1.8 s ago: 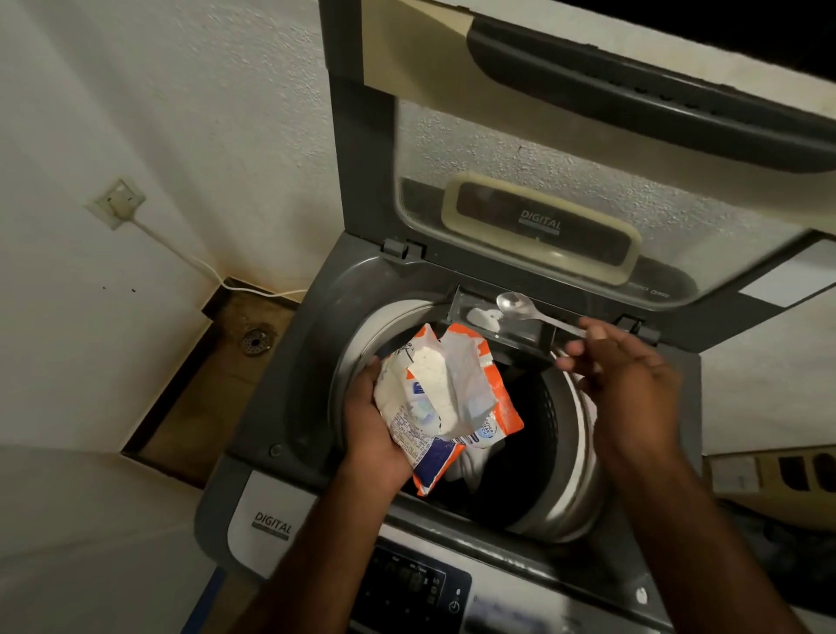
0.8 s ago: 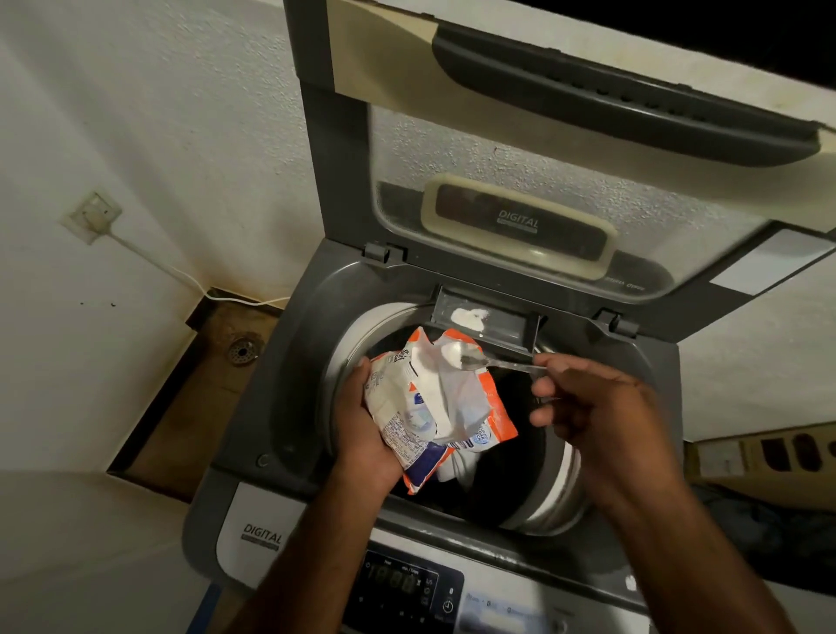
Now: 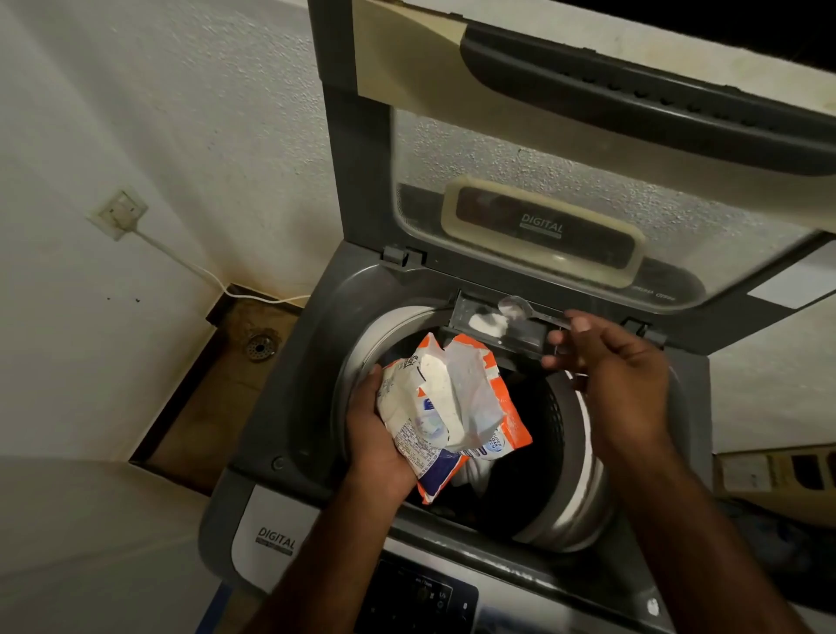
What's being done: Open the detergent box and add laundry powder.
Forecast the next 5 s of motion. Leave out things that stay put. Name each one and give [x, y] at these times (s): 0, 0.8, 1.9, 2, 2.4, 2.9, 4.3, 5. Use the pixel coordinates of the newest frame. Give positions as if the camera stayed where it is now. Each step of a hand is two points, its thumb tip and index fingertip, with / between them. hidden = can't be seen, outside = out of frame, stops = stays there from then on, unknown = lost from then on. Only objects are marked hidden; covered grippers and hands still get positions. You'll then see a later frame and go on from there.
orange and white laundry powder packet: [448, 410] [430, 414] outside outside hidden hidden hidden hidden
left hand: [383, 370]/[421, 363] [386, 363]/[439, 358] outside outside unknown
right hand: [581, 326]/[567, 314] [468, 392]/[459, 356] outside outside unknown

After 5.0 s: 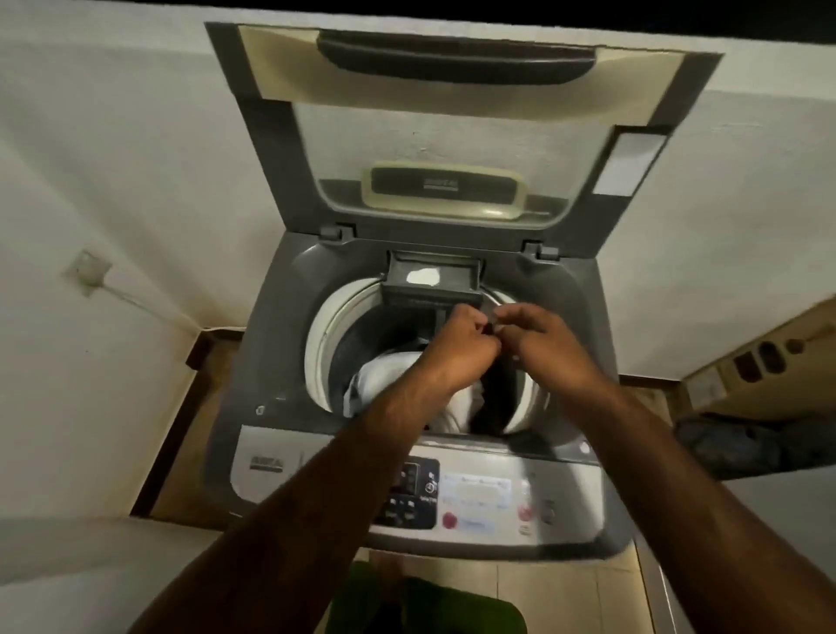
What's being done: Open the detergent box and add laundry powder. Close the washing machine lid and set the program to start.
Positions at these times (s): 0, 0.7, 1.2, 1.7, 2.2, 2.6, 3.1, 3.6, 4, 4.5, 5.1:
folding washing machine lid with window: [451, 141] [451, 141] [451, 141] [451, 141] [451, 141] [451, 141] [446, 141] [443, 171] [427, 264] [427, 336] [427, 338]
left hand: [495, 345]/[496, 329] [413, 270]/[409, 283] [415, 261]/[409, 269] [418, 259]/[411, 268] [411, 249]/[429, 268] [420, 195]/[428, 194] [418, 77]/[417, 42] [412, 130]/[414, 107] [393, 263]/[400, 252] [396, 386]/[401, 388] [398, 378]/[402, 387]
right hand: [501, 335]/[489, 320] [455, 274]/[451, 284] [453, 267]/[451, 276] [453, 265]/[451, 268] [457, 265]/[455, 257] [463, 191]/[456, 166] [452, 96]/[467, 49] [459, 137]/[470, 122] [449, 278]/[457, 277] [431, 395]/[437, 399] [428, 390]/[426, 395]

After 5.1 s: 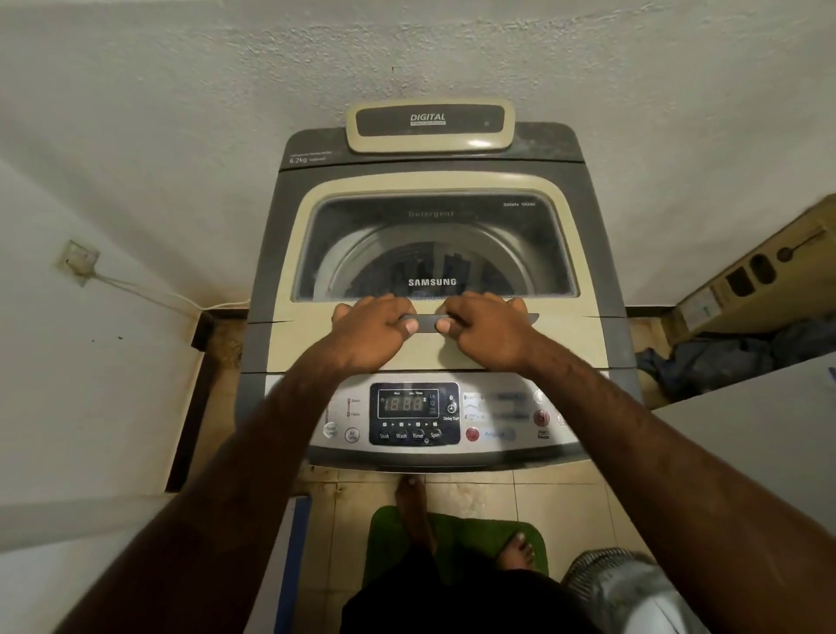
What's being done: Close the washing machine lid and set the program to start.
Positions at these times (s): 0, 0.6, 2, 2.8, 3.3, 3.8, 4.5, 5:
left hand: [410, 313]/[415, 321] [441, 328]/[421, 331] stops
right hand: [441, 319]/[439, 327] [577, 416]/[567, 368] [575, 501]/[576, 417] [493, 522]/[492, 425] [494, 535]/[484, 437] [491, 522]/[479, 436] [483, 515]/[475, 434] [481, 506]/[473, 433]

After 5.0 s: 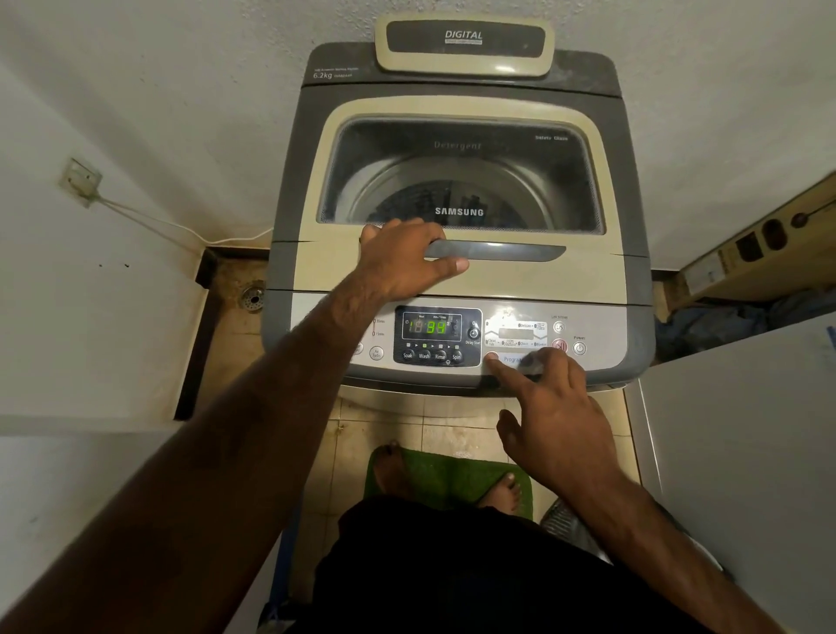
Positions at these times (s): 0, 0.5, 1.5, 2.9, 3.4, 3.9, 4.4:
left hand: [465, 255]/[445, 251] [466, 254]/[445, 250] [466, 254]/[445, 248] [467, 254]/[444, 252] [467, 255]/[444, 252] [405, 215]/[415, 229] [373, 279]/[368, 237]
right hand: [497, 421]/[493, 356] [495, 424]/[491, 356] [489, 414]/[488, 345] [528, 422]/[528, 365] [529, 430]/[530, 364] [533, 391]/[535, 341] [547, 332]/[574, 272]

